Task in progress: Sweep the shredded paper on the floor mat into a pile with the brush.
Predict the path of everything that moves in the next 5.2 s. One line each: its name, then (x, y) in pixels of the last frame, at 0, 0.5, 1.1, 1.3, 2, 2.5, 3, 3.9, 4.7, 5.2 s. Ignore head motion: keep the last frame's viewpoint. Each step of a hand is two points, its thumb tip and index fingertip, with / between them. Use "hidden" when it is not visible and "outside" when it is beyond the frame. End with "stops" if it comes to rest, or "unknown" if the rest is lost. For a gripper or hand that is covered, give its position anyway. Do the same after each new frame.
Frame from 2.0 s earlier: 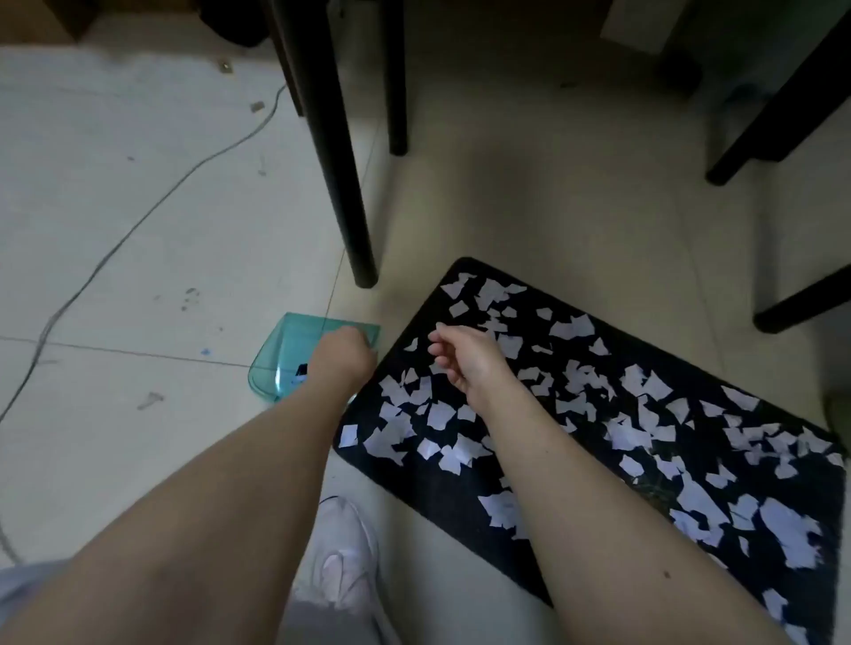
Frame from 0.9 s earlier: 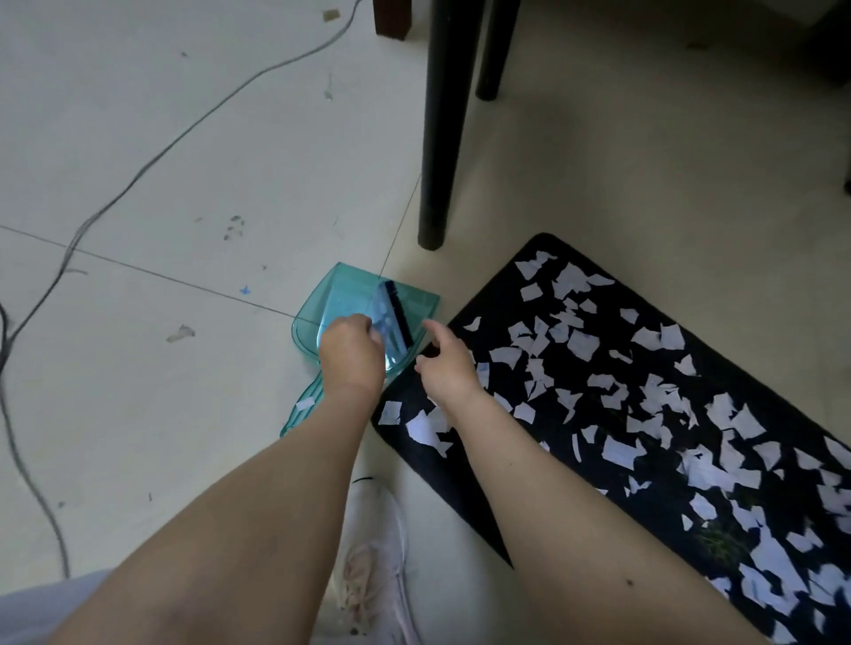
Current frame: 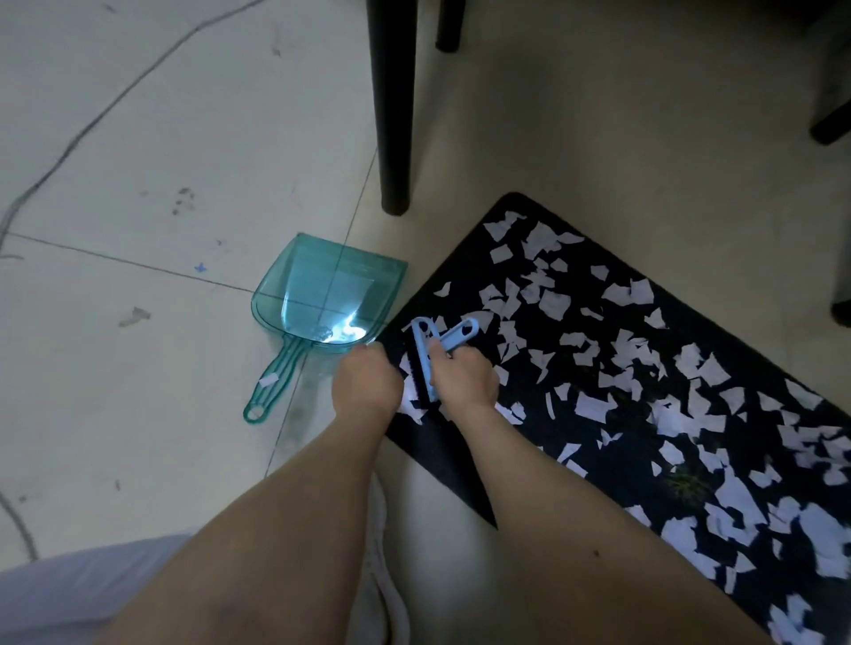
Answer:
small blue hand brush: (433, 348) (387, 384) (381, 381) (389, 360) (485, 344) (474, 325) (451, 297) (547, 302) (515, 337) (535, 364)
left hand: (376, 368)/(379, 368) (367, 419)/(371, 404) (364, 426)/(363, 407) (365, 417)/(362, 403) (376, 409)/(381, 392) (396, 373)/(403, 353) (395, 359)/(393, 356) (423, 330)/(421, 305) (432, 380)/(441, 348) (420, 390)/(428, 366)
right hand: (434, 335)/(434, 372) (386, 374)/(400, 406) (379, 370)/(390, 402) (393, 356)/(404, 382) (490, 339)/(479, 369) (479, 321)/(469, 350) (450, 296)/(439, 323) (557, 307)/(541, 319) (512, 337)/(495, 360) (532, 365)/(514, 386)

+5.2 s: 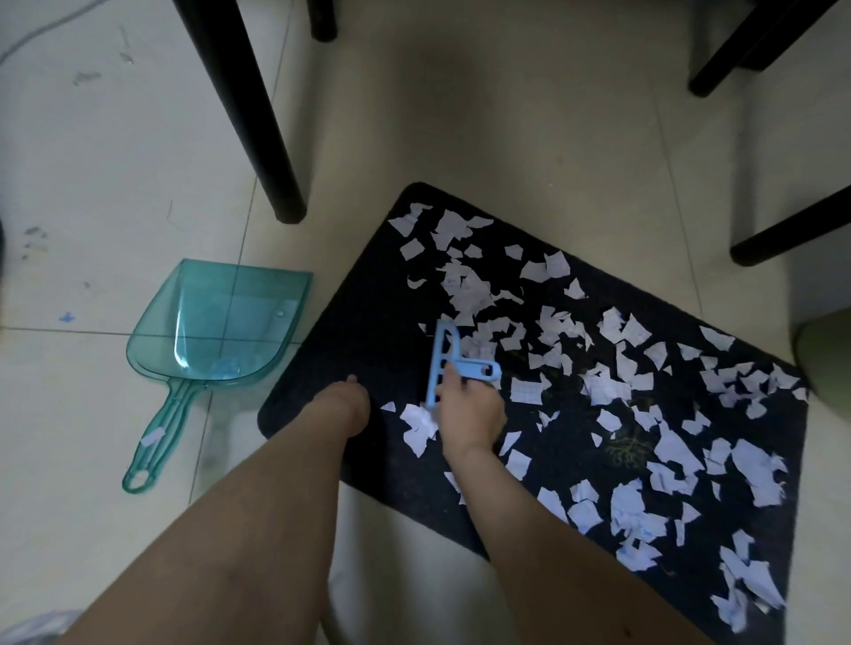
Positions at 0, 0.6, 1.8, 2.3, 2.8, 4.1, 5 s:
small blue hand brush: (449, 363) (436, 382) (427, 415) (416, 414) (405, 400) (433, 299) (435, 200)
left hand: (347, 409)/(355, 380) (345, 412)/(354, 380) (344, 413)/(345, 381) (343, 416)/(352, 380) (356, 417)/(362, 385) (398, 360)/(385, 298) (392, 318)/(377, 294)
right hand: (451, 362)/(438, 388) (439, 382)/(429, 413) (446, 407)/(431, 427) (431, 413)/(415, 438) (413, 398)/(402, 423) (438, 298)/(428, 323) (444, 208)/(436, 197)

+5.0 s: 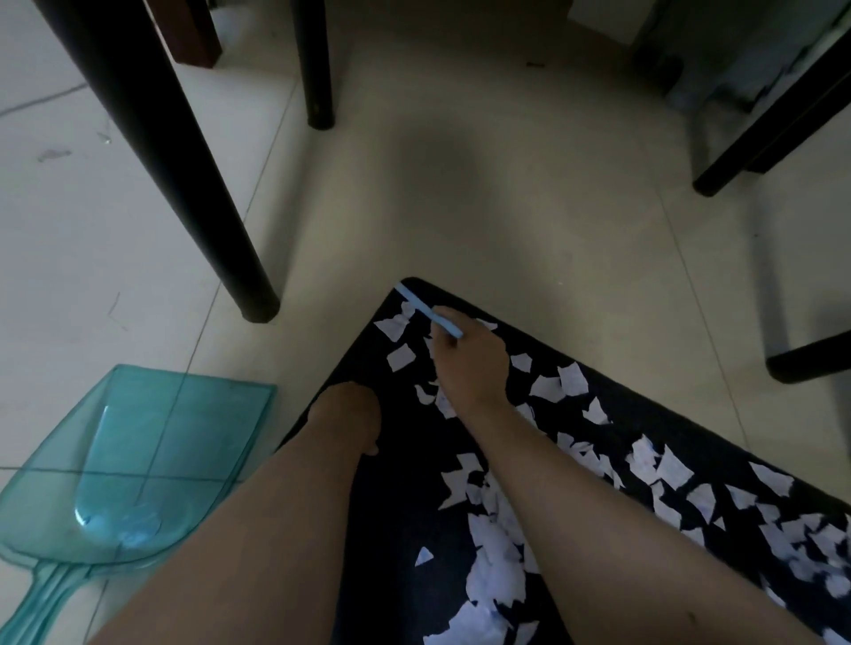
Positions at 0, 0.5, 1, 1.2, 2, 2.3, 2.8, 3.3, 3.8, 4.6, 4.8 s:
small blue hand brush: (429, 311) (417, 304) (440, 300) (432, 329) (507, 316) (484, 326) (524, 331) (532, 397) (495, 452) (550, 449) (601, 397)
right hand: (440, 322)/(432, 307) (441, 311)/(426, 307) (472, 289)/(472, 310) (448, 336)/(436, 331) (517, 319)/(512, 308) (497, 330)/(492, 329) (538, 337)/(532, 334) (542, 384)/(567, 402) (508, 452)/(495, 446) (555, 455)/(552, 451) (601, 404)/(605, 396)

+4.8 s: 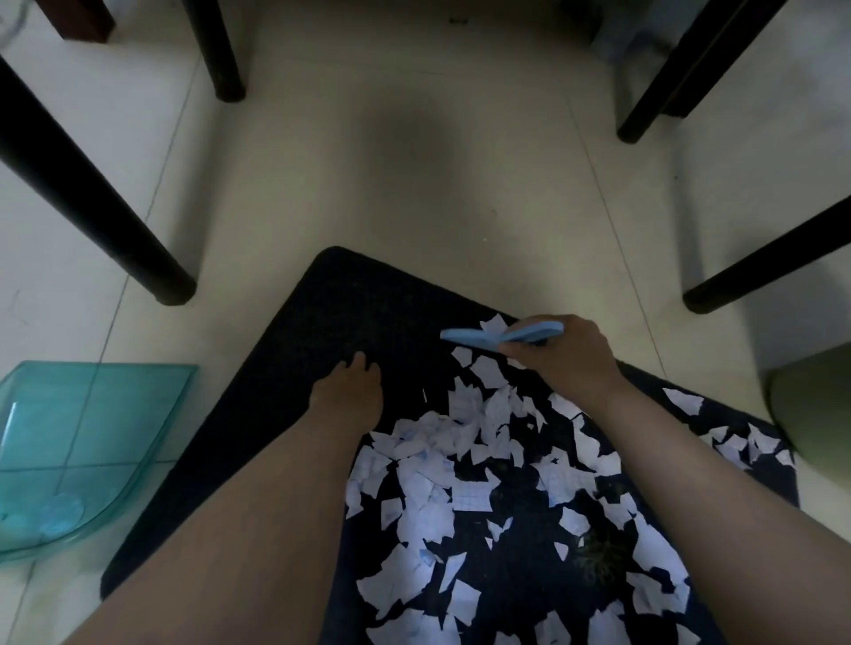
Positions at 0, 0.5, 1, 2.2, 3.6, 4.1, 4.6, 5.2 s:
small blue hand brush: (499, 336) (494, 323) (506, 321) (558, 330) (600, 392) (585, 428) (562, 421) (666, 409)
left hand: (363, 398)/(370, 362) (406, 398)/(409, 363) (404, 400)/(412, 363) (418, 396)/(423, 359) (484, 405)/(488, 371) (481, 405)/(484, 367) (481, 407)/(488, 371) (525, 400)/(520, 405)
right hand: (499, 342)/(502, 334) (507, 327)/(505, 327) (515, 322)/(512, 321) (563, 331)/(571, 344) (610, 396)/(605, 397) (593, 427)/(587, 428) (576, 420)/(569, 416) (680, 412)/(681, 425)

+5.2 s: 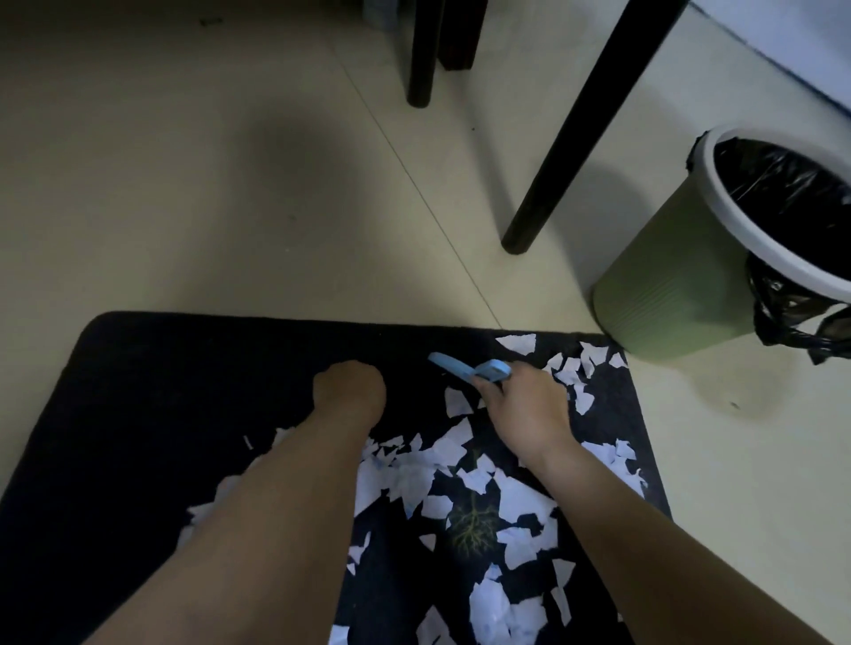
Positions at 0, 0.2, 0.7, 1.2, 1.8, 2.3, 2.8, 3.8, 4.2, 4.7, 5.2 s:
small blue hand brush: (469, 370) (516, 348) (513, 363) (506, 369) (505, 397) (521, 398) (515, 424) (598, 385) (642, 364) (640, 362) (656, 343)
left hand: (358, 405)/(359, 411) (407, 399)/(414, 377) (406, 407)/(407, 373) (403, 408)/(407, 371) (403, 399)/(418, 368) (402, 407)/(423, 367) (409, 409)/(429, 373) (489, 415)/(501, 384) (486, 417)/(499, 380) stops
right hand: (478, 369)/(490, 379) (524, 351)/(530, 354) (520, 362)/(525, 364) (514, 369)/(517, 372) (514, 401)/(514, 400) (527, 398)/(535, 411) (522, 430)/(526, 460) (608, 385)/(620, 410) (649, 366)/(658, 381) (652, 363)/(658, 372) (663, 349)/(658, 355)

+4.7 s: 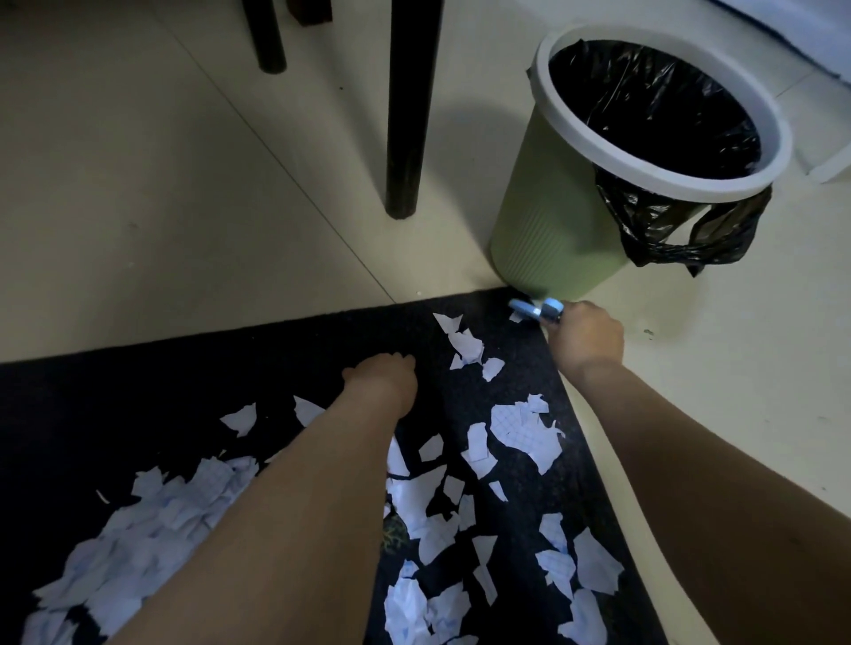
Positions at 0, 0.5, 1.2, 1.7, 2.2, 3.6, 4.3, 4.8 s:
small blue hand brush: (536, 310) (544, 286) (520, 313) (501, 327) (535, 309) (516, 373) (488, 337) (404, 398)
left hand: (387, 399)/(407, 356) (385, 402)/(408, 358) (389, 397)/(408, 358) (384, 406)/(404, 357) (383, 403)/(399, 352) (390, 391)/(396, 347) (377, 378)/(384, 364) (348, 397)/(350, 372)
right hand: (546, 309)/(557, 316) (551, 292)/(549, 299) (532, 315)/(525, 326) (508, 330)/(516, 346) (547, 289)/(552, 315) (541, 361)/(529, 386) (500, 314)/(499, 343) (408, 388)/(422, 415)

